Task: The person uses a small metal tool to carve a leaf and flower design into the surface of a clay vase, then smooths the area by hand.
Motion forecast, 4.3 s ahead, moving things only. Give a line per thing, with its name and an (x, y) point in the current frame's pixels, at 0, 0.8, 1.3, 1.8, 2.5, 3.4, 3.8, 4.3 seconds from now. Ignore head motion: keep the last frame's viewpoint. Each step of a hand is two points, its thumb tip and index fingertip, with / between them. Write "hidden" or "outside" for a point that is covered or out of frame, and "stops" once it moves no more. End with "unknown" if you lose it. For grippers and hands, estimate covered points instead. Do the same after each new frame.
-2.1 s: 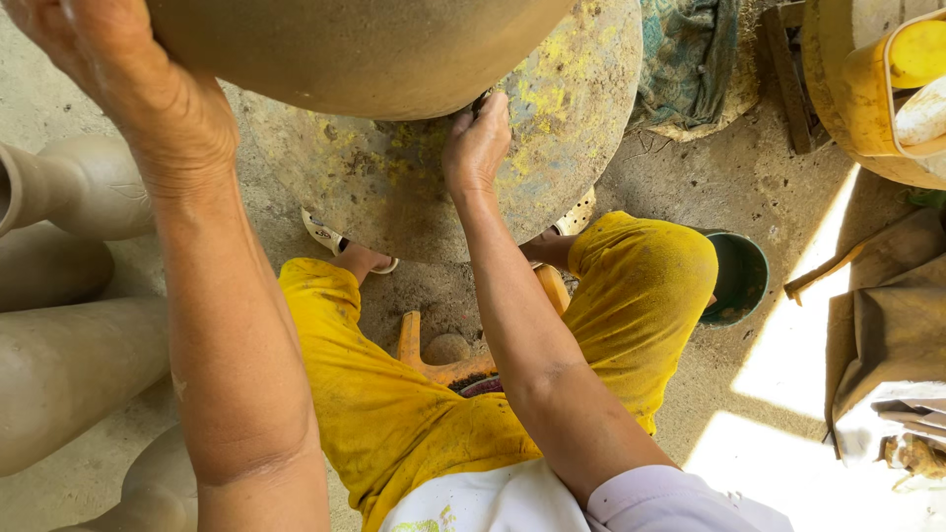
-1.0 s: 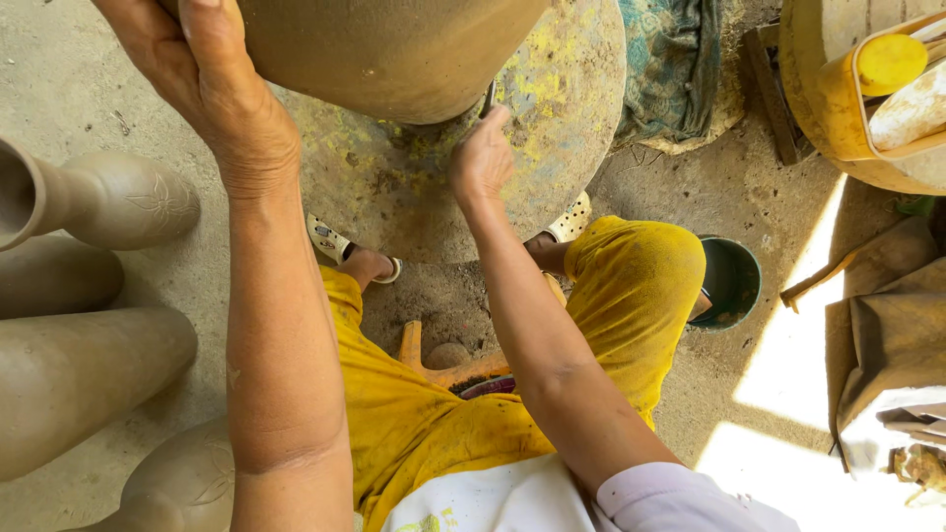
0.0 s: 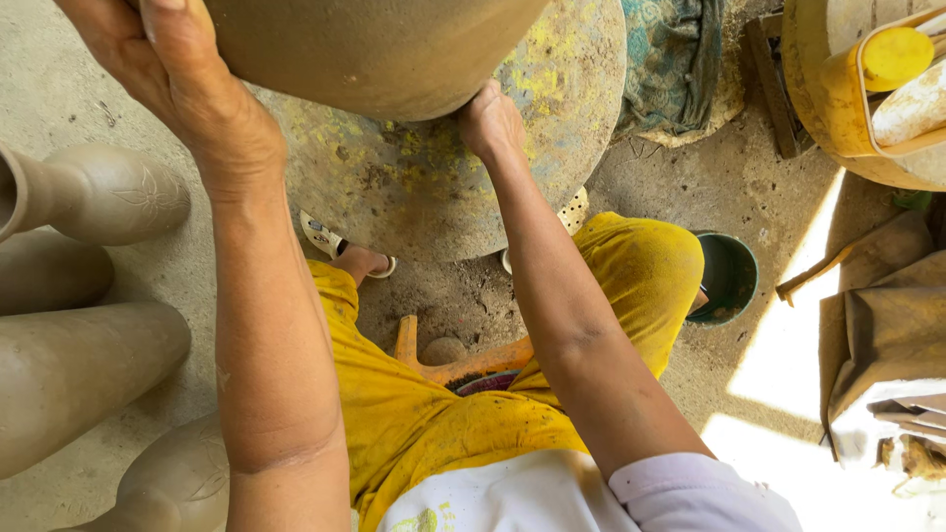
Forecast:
small metal carving tool: hidden hidden hidden (472, 175) (442, 324) (475, 288) (471, 284) (466, 287)
large tall clay vase: (377, 44) (385, 44) hidden hidden outside outside outside outside
right hand: (472, 105)/(484, 97) (468, 103)/(479, 91) (550, 61)/(546, 46) (488, 210)/(478, 170) (447, 353)/(445, 345) (469, 308)/(473, 300) (468, 305)/(470, 288) (469, 308)/(470, 290)

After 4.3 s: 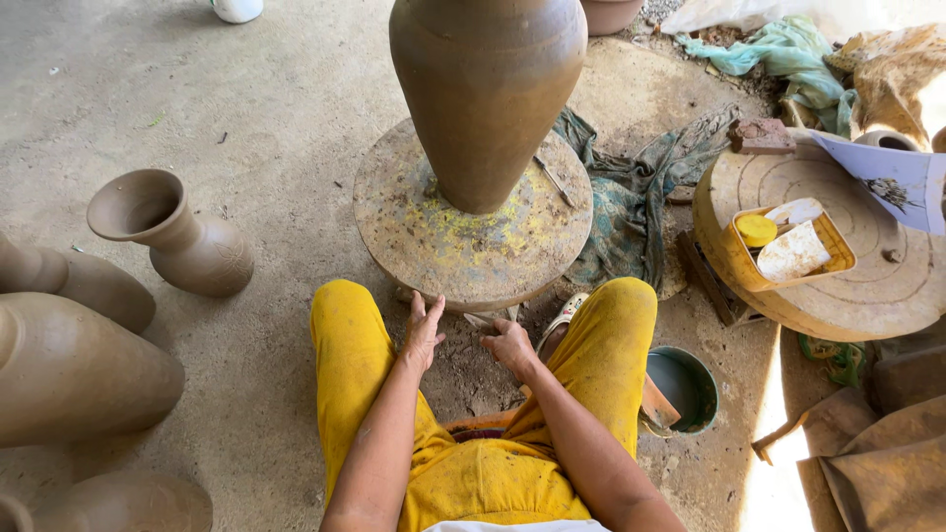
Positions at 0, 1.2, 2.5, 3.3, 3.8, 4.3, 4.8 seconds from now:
small metal carving tool: (480, 324) (494, 310) (487, 305) (488, 305) stops
large tall clay vase: (485, 83) (484, 83) (493, 65) (494, 98) (491, 88) (490, 88) (487, 81)
left hand: (442, 295)/(414, 289) (433, 287)/(399, 282) (444, 291)/(415, 281) (458, 296)/(430, 282) (461, 307)/(442, 302) (462, 304)/(425, 298) (462, 304)/(423, 300)
right hand: (482, 338)/(482, 331) (490, 319)/(497, 328) stops

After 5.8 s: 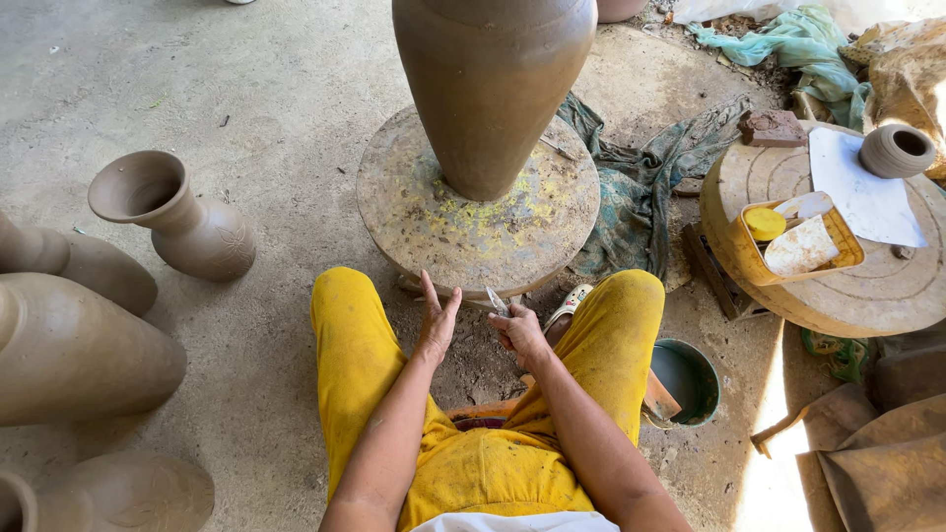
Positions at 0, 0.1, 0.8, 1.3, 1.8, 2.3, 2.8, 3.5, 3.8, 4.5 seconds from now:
small metal carving tool: (497, 301) (498, 300) (498, 299) (502, 298) (525, 214) (521, 121) (513, 115) (504, 133) (505, 133) (507, 146)
left hand: (458, 286)/(421, 269) (458, 285)/(422, 267) (456, 287)/(427, 271) (481, 311)/(490, 308) (451, 263)/(438, 250) (437, 289)/(429, 239) (439, 288)/(426, 237) (445, 291)/(428, 241) stops
right hand: (490, 314)/(495, 317) (491, 314)/(496, 316) (491, 312)/(497, 314) (483, 314)/(496, 307) (537, 214)/(533, 215) (533, 118)/(533, 111) (531, 122)/(526, 111) (526, 131)/(514, 119) (527, 125)/(517, 117) (527, 142)/(518, 132)

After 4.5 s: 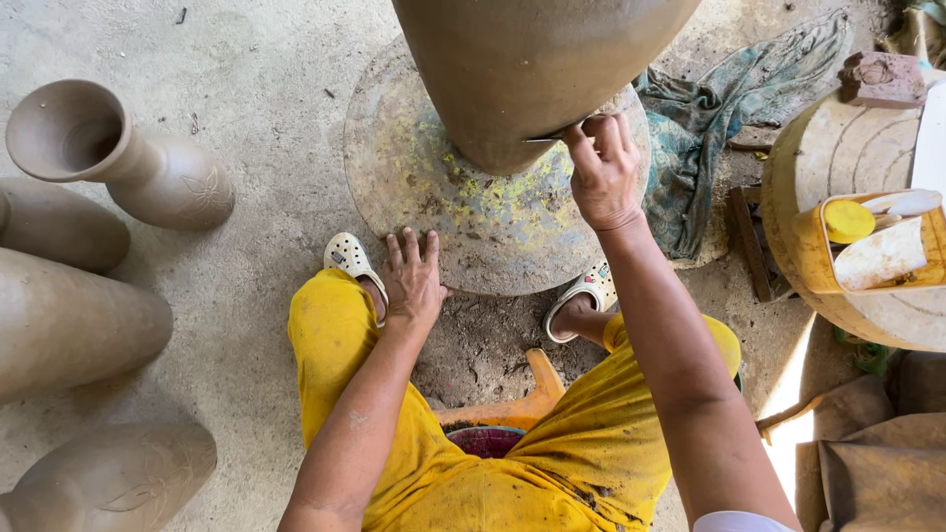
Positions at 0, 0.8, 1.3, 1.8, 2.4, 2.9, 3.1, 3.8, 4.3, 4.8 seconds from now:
small metal carving tool: (550, 137) (551, 116) (491, 136) (562, 128) (718, 56) (682, 44) (678, 45) (645, 86) (681, 42) (495, 252)
left hand: (450, 294)/(430, 229) (451, 296)/(430, 230) (451, 299)/(431, 234) (448, 297)/(430, 232) (450, 296)/(432, 230) (451, 295)/(431, 229) (450, 296)/(432, 231) (452, 295)/(432, 230) (454, 297)/(432, 229) (465, 275)/(420, 229)
right hand: (581, 133)/(570, 120) (575, 130)/(572, 124) (516, 156)/(518, 163) (579, 132)/(574, 128) (701, 74)/(723, 56) (666, 69)/(695, 44) (660, 73)/(689, 49) (656, 89)/(671, 68) (655, 76)/(676, 52) (513, 243)/(516, 252)

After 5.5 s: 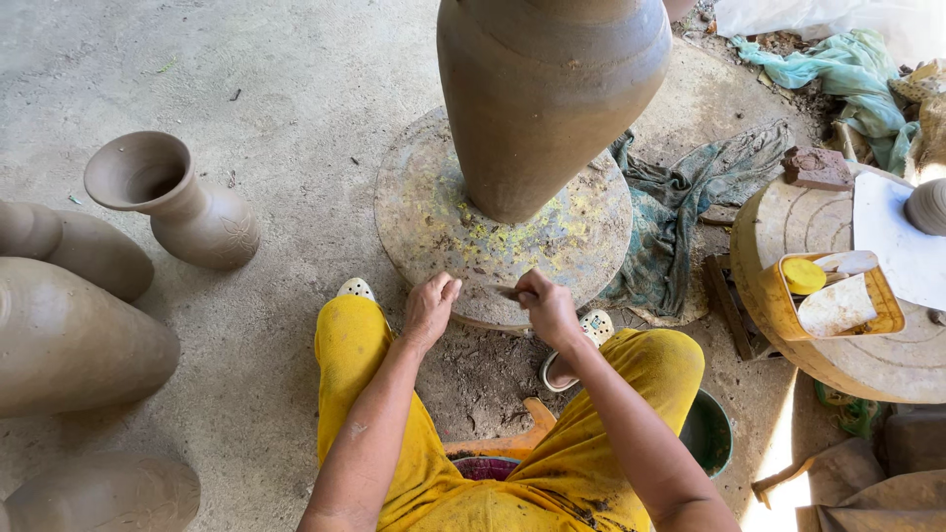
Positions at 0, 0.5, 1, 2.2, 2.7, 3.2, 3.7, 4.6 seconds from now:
small metal carving tool: (506, 293) (595, 213) (631, 176) (569, 89) (571, 81) (572, 83) (587, 77) (569, 70)
left hand: (461, 283)/(455, 296) (477, 247)/(468, 249) (438, 39)/(409, 18) (538, 77)/(484, 22) stops
right hand: (522, 290)/(517, 290) (576, 226)/(581, 205) (620, 192)/(637, 170) (580, 107)/(588, 76) (583, 81)/(583, 68) (585, 82)/(588, 71) (593, 97)/(601, 73) (591, 66)/(593, 69)

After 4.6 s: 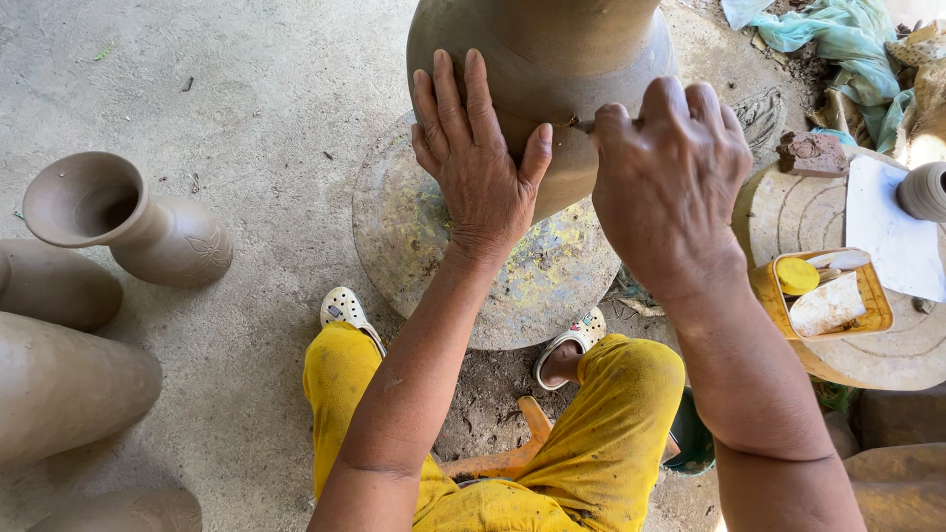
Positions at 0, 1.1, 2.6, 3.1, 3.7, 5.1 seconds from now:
small metal carving tool: (584, 126) (613, 136) (585, 127) (621, 218) (518, 295) (510, 301)
large tall clay vase: (540, 92) (540, 92) (540, 92) (540, 92) (540, 92) (562, 109)
left hand: (551, 125)/(473, 59) (552, 126)/(472, 59) (521, 177)/(444, 94) (467, 216)/(448, 235) (452, 233)/(448, 215) (573, 180)/(555, 123)
right hand: (613, 124)/(614, 126) (614, 151)/(626, 129) (598, 128)/(602, 115) (649, 227)/(651, 222) (530, 319)/(530, 292) (512, 321)/(517, 291)

